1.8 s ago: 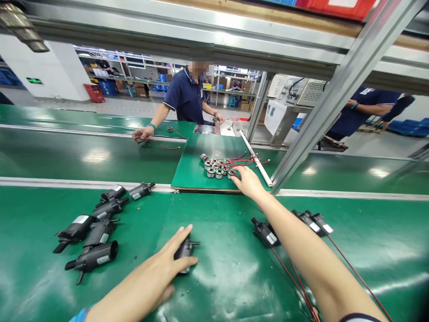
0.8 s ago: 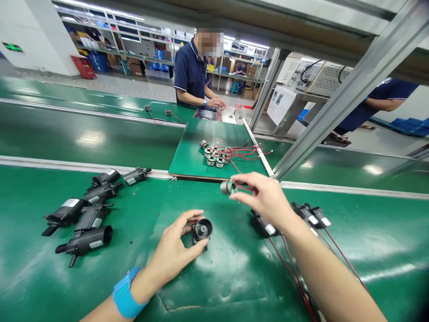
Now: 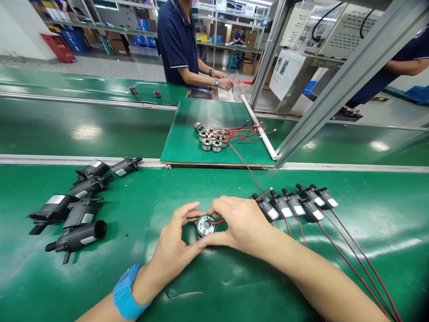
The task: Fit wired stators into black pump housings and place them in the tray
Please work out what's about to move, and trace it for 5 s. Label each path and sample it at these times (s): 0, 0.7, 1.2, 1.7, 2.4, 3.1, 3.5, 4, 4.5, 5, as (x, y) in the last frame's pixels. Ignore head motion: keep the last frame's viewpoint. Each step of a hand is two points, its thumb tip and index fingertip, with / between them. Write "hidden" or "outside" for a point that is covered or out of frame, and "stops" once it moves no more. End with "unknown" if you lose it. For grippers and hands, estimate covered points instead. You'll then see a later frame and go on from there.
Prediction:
black pump housing: (204, 230) (194, 221) (214, 253) (216, 262) (216, 262) (216, 262) (216, 262) (212, 254) (208, 247) (209, 247)
black pump housing: (80, 236) (80, 236) (92, 230) (194, 221) (192, 220) (195, 226) (190, 221) (189, 224) (189, 228) (202, 227)
stator with red wires: hidden hidden hidden (225, 139) (199, 195) (196, 221) hidden hidden hidden hidden
left hand: (209, 237)/(197, 205) (203, 234)/(211, 227) (95, 226)/(96, 217) (199, 228)/(199, 209) (198, 225)/(190, 201) (201, 230)/(190, 209) (203, 235)/(208, 227) (200, 227)/(203, 222) (199, 217)/(193, 216) (137, 168)/(124, 151)
right hand: (198, 251)/(211, 216) (200, 237)/(198, 222) (213, 223)/(212, 224) (223, 141)/(220, 135) (204, 203)/(202, 186) (190, 252)/(194, 213) (195, 238)/(189, 222) (199, 224)/(190, 215) (218, 258)/(212, 239) (218, 175)/(222, 173)

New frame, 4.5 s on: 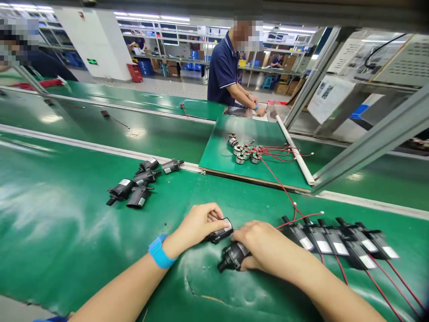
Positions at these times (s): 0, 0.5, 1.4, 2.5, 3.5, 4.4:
black pump housing: (235, 257) (237, 256) (237, 256) (237, 256) (244, 253) (289, 234)
black pump housing: (220, 232) (232, 234) stops
black pump housing: (172, 166) (176, 164) (222, 204) (222, 204) (223, 213) hidden
stator with red wires: hidden hidden (236, 191) (222, 201) hidden hidden
left hand: (230, 224)/(224, 222) (184, 169)/(177, 153) (228, 213)/(226, 196) (223, 210)/(231, 205) (233, 260)/(248, 216) (265, 236)/(297, 250)
right hand: (243, 271)/(239, 249) (253, 188)/(257, 187) (239, 197)/(240, 183) (224, 211)/(223, 198) (271, 224)/(269, 216) outside

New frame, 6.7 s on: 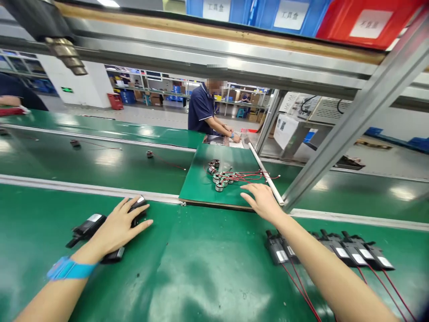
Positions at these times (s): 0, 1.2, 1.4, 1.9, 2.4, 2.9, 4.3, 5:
black pump housing: hidden (204, 279) (217, 290) outside outside (221, 319) (219, 299) (223, 284)
stator with red wires: hidden (230, 257) (231, 255) (239, 303) (236, 303) (227, 297) (224, 290) hidden
right hand: (242, 194)/(240, 188) (228, 278)/(226, 245) (229, 267)/(230, 249) outside/(230, 294) outside/(230, 299) (244, 317)/(226, 281) (229, 307)/(221, 280) (232, 289)/(223, 273)

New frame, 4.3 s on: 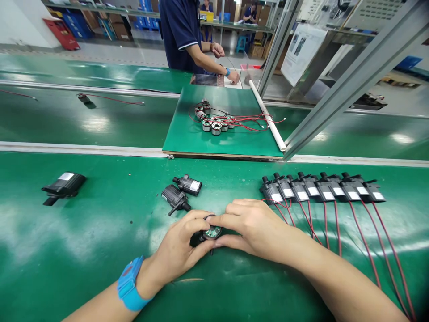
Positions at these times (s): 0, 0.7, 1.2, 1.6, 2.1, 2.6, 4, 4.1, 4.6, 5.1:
black pump housing: (210, 236) (215, 224) (220, 241) stops
black pump housing: (175, 199) (175, 199) (180, 205) (184, 209) (193, 213) (194, 213) (203, 208) (210, 207) (213, 224) (213, 224)
black pump housing: (190, 185) (190, 185) (190, 185) (190, 185) (190, 185) (190, 185) (190, 185) (191, 187) (190, 198) (196, 188)
stator with red wires: hidden hidden hidden (216, 127) (194, 201) (195, 208) hidden hidden hidden hidden
left hand: (213, 240)/(211, 228) (207, 229)/(216, 220) (172, 212)/(171, 204) (188, 216)/(187, 197) (200, 218)/(192, 191) (202, 218)/(192, 192) (186, 206)/(191, 185) (180, 197)/(182, 175) (178, 209)/(188, 194) (197, 209)/(187, 184)
right hand: (216, 245)/(209, 224) (221, 230)/(213, 217) (223, 170)/(219, 166) (218, 129)/(217, 128) (204, 205)/(202, 200) (196, 216)/(197, 208) (207, 201)/(202, 192) (209, 198)/(206, 195) (210, 148)/(209, 145) (202, 130)/(198, 128)

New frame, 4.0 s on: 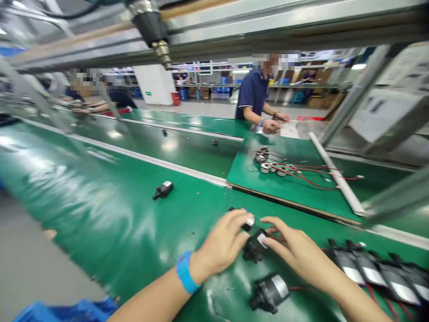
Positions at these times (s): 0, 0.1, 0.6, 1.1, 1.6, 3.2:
black pump housing: (257, 245) (265, 248) (266, 270) stops
black pump housing: (244, 220) (246, 219) (242, 230) (248, 222) (242, 236) (260, 242)
stator with red wires: hidden hidden hidden (266, 171) (255, 233) hidden
left hand: (250, 235)/(255, 217) (242, 225)/(248, 205) (235, 235)/(247, 224) (252, 243)/(245, 215) (253, 243)/(253, 225) (286, 242)/(274, 235)
right hand: (267, 239)/(261, 228) (270, 237)/(264, 232) (274, 189)/(272, 186) (267, 172)/(262, 168) (259, 243)/(254, 223) (307, 274)/(305, 241)

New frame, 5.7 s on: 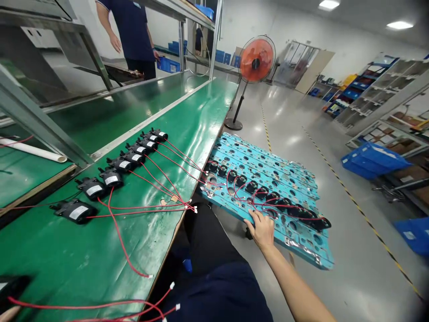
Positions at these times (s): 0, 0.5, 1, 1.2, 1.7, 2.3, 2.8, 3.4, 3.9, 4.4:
black pump housing: (9, 278) (9, 278) (9, 278) (9, 278) outside hidden hidden hidden (240, 178) (240, 178)
black pump housing: hidden hidden outside outside outside (29, 208) (183, 180) (229, 172) (231, 173) (233, 172)
black pump housing: hidden hidden outside outside outside outside (229, 155) (223, 168) stops
blue perforated tray: (267, 195) (279, 214) (266, 189) stops
right hand: (248, 220)/(250, 210) (267, 248)/(268, 235) unknown

